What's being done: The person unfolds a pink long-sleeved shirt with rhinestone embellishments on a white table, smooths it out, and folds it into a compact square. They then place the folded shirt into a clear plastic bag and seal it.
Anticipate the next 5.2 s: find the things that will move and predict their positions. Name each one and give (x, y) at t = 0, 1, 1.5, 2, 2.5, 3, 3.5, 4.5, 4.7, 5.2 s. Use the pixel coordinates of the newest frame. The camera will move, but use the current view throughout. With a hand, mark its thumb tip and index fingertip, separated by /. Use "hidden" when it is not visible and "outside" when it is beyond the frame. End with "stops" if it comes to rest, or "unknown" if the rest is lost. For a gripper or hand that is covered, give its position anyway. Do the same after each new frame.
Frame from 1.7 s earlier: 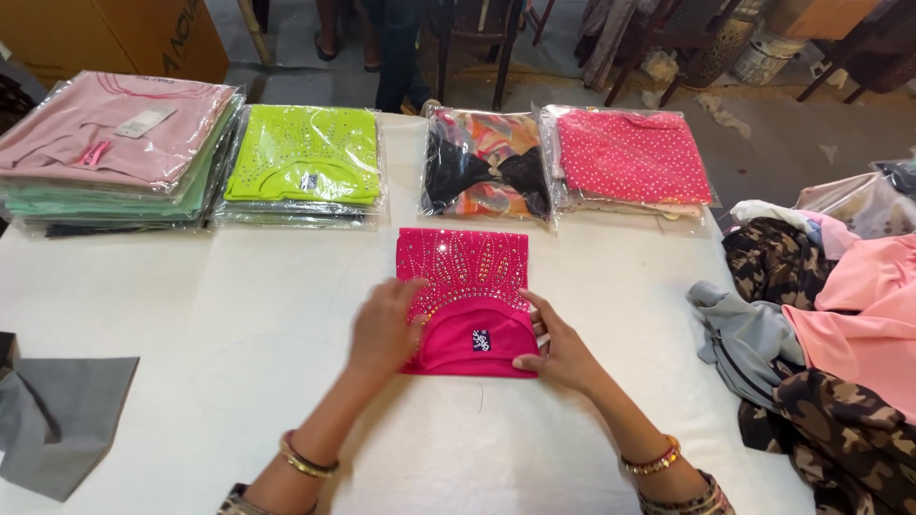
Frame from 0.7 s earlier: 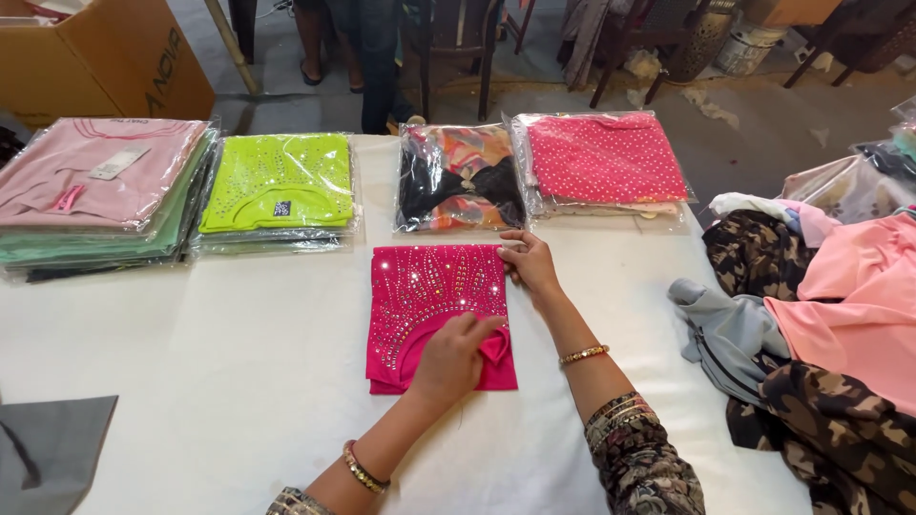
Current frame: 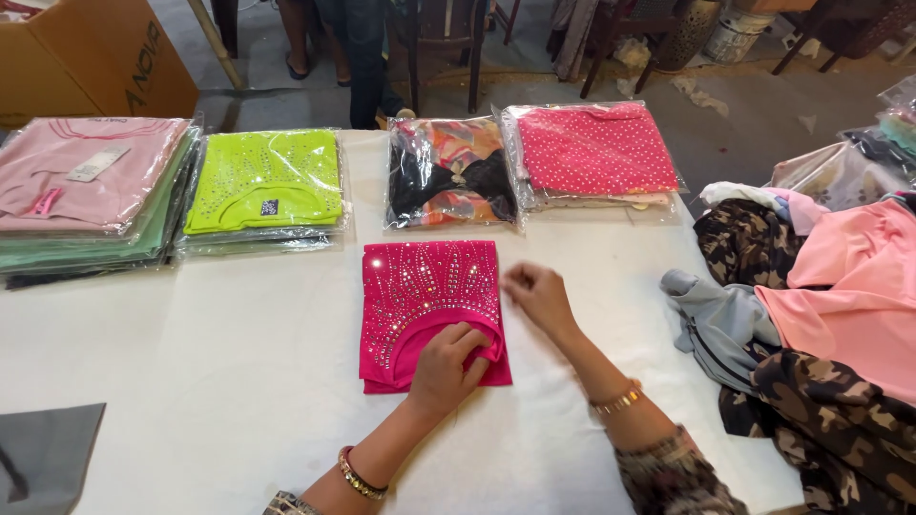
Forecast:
left hand: (488, 358)/(483, 347) (485, 344)/(480, 334) (479, 346)/(478, 325) (469, 337)/(468, 318) (513, 283)/(499, 281) (497, 273)/(496, 259) (462, 348)/(476, 330) (371, 362)/(367, 349) (393, 348)/(394, 334) (440, 390)/(445, 370)
right hand: (503, 280)/(506, 281) (490, 333)/(491, 339) (487, 338)/(494, 349) (507, 344)/(514, 356) (502, 355)/(509, 358) (503, 354)/(512, 366) (503, 365)/(518, 380) (515, 375)/(534, 381) (522, 391)/(522, 365) (534, 366)/(523, 366)

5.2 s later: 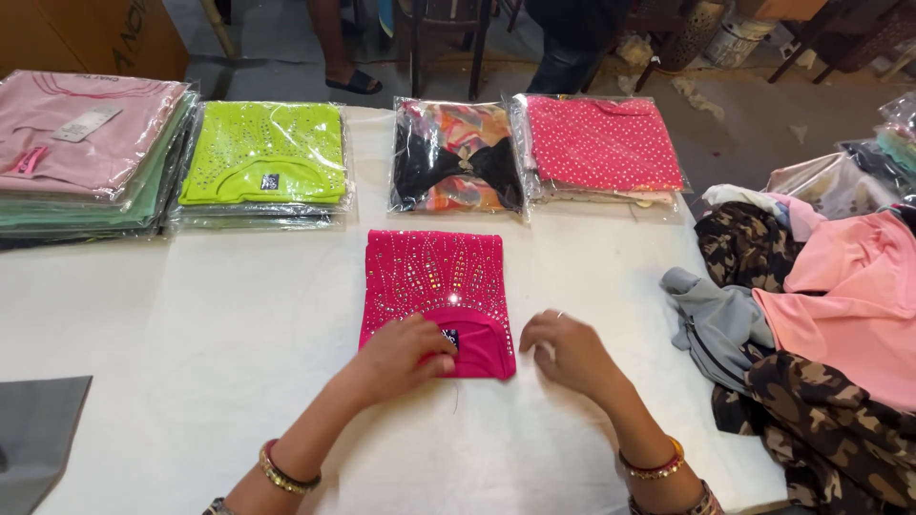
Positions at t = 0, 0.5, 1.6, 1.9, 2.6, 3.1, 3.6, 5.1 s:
left hand: (443, 367)/(449, 348) (388, 234)/(381, 212) (439, 337)/(440, 286) (392, 431)/(409, 357) (438, 274)/(421, 235) (410, 337)/(413, 295) (382, 362)/(384, 352) (445, 269)/(436, 232)
right hand: (536, 349)/(525, 348) (496, 234)/(501, 222) (527, 392)/(510, 353) (535, 419)/(517, 368) (459, 271)/(460, 235) (486, 332)/(484, 291) (517, 359)/(514, 346) (445, 270)/(452, 232)

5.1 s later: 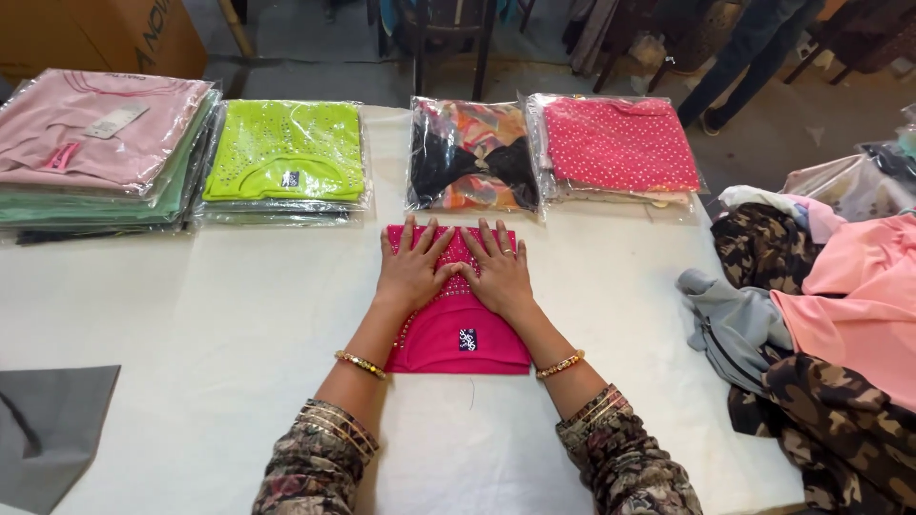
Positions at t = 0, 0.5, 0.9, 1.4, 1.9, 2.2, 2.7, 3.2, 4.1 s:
hot pink rhinestone shirt: (457, 302) (453, 301) (452, 299) (453, 296) (461, 308) (475, 374) (460, 249) (458, 309) (452, 305)
left hand: (459, 267)/(449, 230) (430, 369)/(427, 320) (415, 379)/(418, 338) (421, 366)/(433, 323) (377, 347)/(406, 312) (389, 283)/(403, 266) (404, 314)/(417, 309) (430, 287)/(433, 266) (441, 353)/(437, 308)
right hand: (459, 268)/(465, 231) (496, 369)/(499, 321) (518, 368)/(500, 342) (524, 360)/(508, 337) (555, 348)/(537, 323) (592, 280)/(568, 264) (558, 302)/(542, 289) (482, 293)/(474, 260) (480, 348)/(480, 302)

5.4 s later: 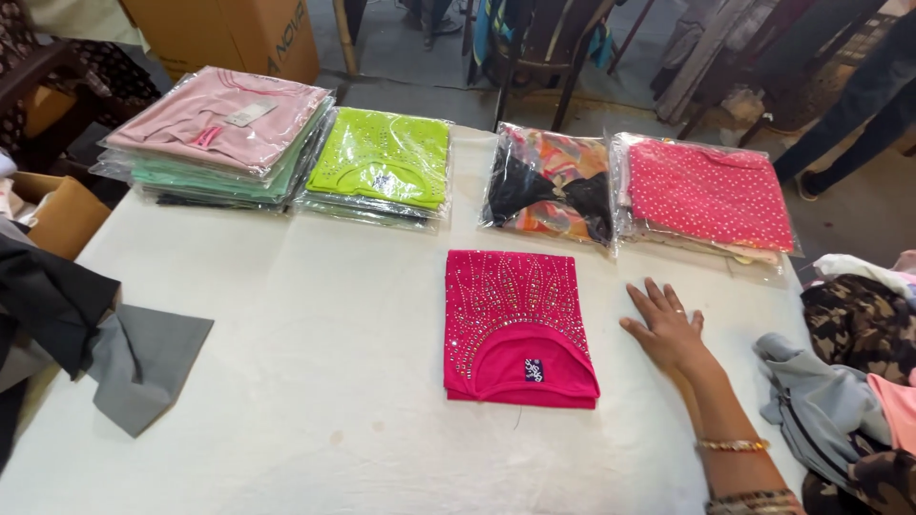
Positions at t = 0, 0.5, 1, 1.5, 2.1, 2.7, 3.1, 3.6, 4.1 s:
clear plastic bag: hidden hidden hidden (414, 327) (378, 345) (317, 239) (283, 289) stops
right hand: (622, 322)/(630, 286) (614, 307)/(624, 279) (613, 307)/(622, 279) (620, 308)/(628, 280) (618, 310)/(625, 282) (618, 312)/(626, 286) (571, 317)/(584, 287) (550, 285)/(568, 270) (558, 294)/(573, 268)

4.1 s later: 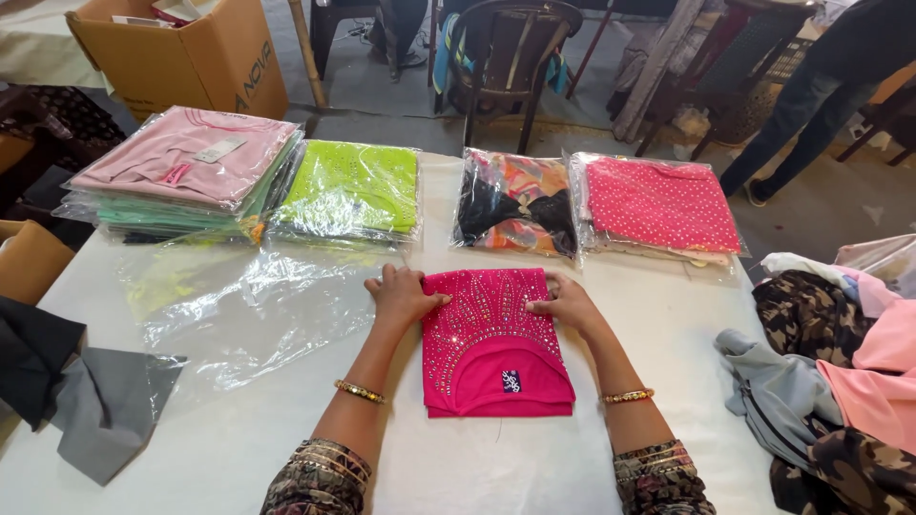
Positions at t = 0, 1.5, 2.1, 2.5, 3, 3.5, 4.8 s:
hot pink rhinestone shirt: (494, 342) (500, 329) (550, 309) (561, 308) (558, 308) (569, 304) (607, 299)
clear plastic bag: (246, 315) (246, 315) (344, 317) (361, 328) (360, 328) (368, 324) (444, 397)
left hand: (450, 303)/(423, 288) (481, 336)/(483, 307) (469, 373)/(457, 330) (461, 363)/(453, 325) (441, 327)/(440, 335) (429, 282)/(442, 245) (399, 424)/(418, 383)
right hand: (528, 305)/(541, 278) (503, 339)/(501, 291) (562, 319)/(547, 270) (574, 319)/(559, 269) (571, 319)/(556, 271) (583, 315)/(568, 266) (619, 309)/(614, 261)

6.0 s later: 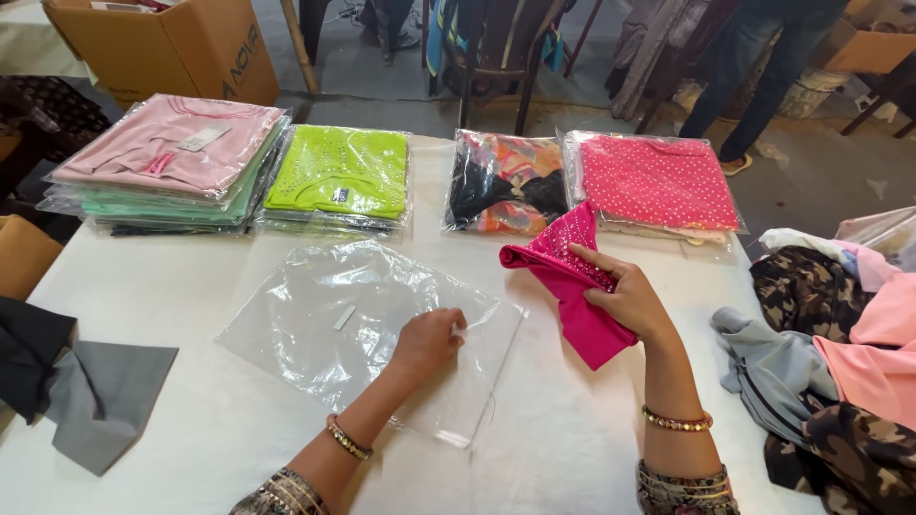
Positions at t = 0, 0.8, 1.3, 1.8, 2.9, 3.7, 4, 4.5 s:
hot pink rhinestone shirt: (575, 283) (555, 294) (507, 326) (481, 350) (498, 365) (481, 343) (434, 323) (407, 315)
clear plastic bag: (372, 335) (360, 330) (337, 322) (350, 312) (352, 305) (345, 307) (347, 304) (352, 300)
left hand: (459, 340)/(460, 324) (447, 337)/(457, 325) (423, 327)/(441, 296) (432, 330)/(462, 277) (437, 330)/(466, 295) (450, 343)/(472, 304) (451, 339)/(469, 303) (440, 367)/(449, 329)
right hand: (588, 297)/(571, 244) (573, 315)/(545, 258) (546, 342)/(491, 304) (520, 358)/(462, 332) (500, 333)/(490, 321) (450, 342)/(435, 329) (421, 309)/(427, 283) (381, 349)/(365, 301)

